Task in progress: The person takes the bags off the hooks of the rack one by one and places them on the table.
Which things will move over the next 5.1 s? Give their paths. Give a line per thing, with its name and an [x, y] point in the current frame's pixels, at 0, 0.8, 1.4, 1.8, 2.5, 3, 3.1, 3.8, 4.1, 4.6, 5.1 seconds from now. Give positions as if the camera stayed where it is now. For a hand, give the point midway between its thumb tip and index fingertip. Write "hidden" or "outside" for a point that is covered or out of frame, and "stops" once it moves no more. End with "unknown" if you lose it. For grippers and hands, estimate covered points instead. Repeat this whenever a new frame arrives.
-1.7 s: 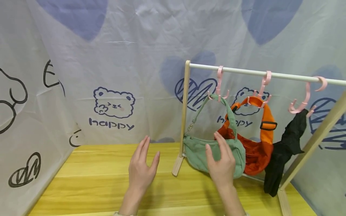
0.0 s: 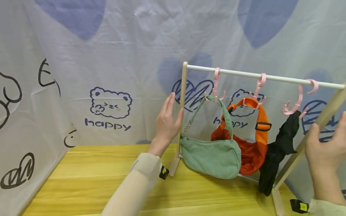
wooden rack with white rails and pink hooks: [251, 75] [251, 75] [251, 75] [247, 74] [235, 73] [222, 71] [219, 70] [194, 67] [184, 66] [170, 65] [167, 65]
mint green shoulder bag: [212, 158] [212, 158] [213, 159] [211, 159] [203, 157] [194, 155] [192, 154] [174, 151] [166, 149] [155, 149] [151, 149]
left hand: [177, 101] [181, 104] [180, 105] [177, 105] [169, 106] [159, 106] [157, 106] [138, 105] [128, 105] [116, 104] [112, 105]
right hand: [322, 117] [308, 130] [308, 130] [303, 129] [288, 124] [274, 118] [271, 117] [244, 109] [234, 107] [222, 105] [219, 105]

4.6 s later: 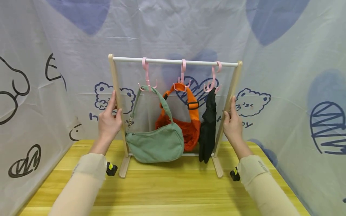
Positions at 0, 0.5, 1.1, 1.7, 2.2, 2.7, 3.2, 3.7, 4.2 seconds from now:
left hand: [120, 100] [116, 101] [116, 99] [120, 88] [128, 72] [142, 65] stops
right hand: [226, 104] [223, 104] [223, 104] [222, 102] [209, 96] [185, 98] [163, 102] [155, 97] [152, 95]

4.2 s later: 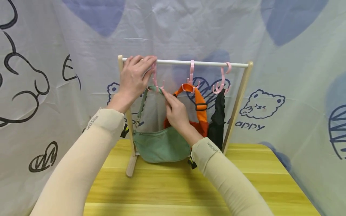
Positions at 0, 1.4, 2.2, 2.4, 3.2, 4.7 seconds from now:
mint green shoulder bag: [162, 146] [163, 146] [165, 143] [165, 142] [166, 140] [163, 141]
right hand: [163, 96] [164, 94] [164, 89] [163, 88] [161, 85] [157, 82]

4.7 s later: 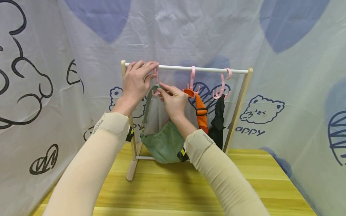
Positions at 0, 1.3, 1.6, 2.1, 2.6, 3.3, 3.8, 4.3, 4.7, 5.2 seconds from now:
mint green shoulder bag: [164, 145] [162, 146] [162, 146] [166, 147] [169, 151] [172, 153] [172, 153] [174, 156] [177, 159] [178, 159]
left hand: [157, 70] [157, 70] [157, 70] [157, 70] [155, 69] [145, 85] [142, 105] [146, 127] [149, 138] [152, 147]
right hand: [159, 87] [154, 86] [157, 86] [160, 88] [164, 89] [170, 92] [174, 92] [179, 94] [182, 96] [183, 98]

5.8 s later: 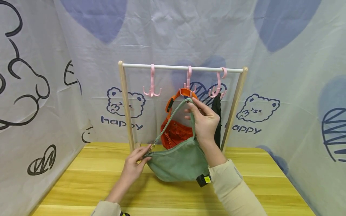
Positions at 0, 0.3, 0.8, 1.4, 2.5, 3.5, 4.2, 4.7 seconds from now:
mint green shoulder bag: [178, 163] [178, 163] [175, 173] [170, 173] [157, 169] [146, 178] [131, 183] [118, 188]
left hand: [151, 149] [151, 151] [149, 152] [147, 151] [133, 146] [125, 151] [110, 156] [97, 161]
right hand: [189, 101] [194, 106] [195, 118] [190, 130] [183, 144] [172, 155] [160, 161] [148, 167]

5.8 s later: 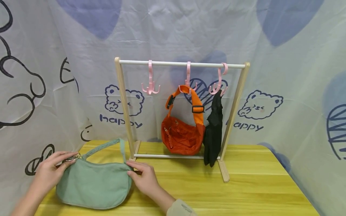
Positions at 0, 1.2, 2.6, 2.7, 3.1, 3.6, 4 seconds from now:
left hand: [80, 155] [81, 152] [83, 160] [83, 159] [84, 158] [90, 154] [99, 148]
right hand: [128, 163] [122, 165] [122, 165] [122, 165] [122, 165] [130, 162] [141, 158]

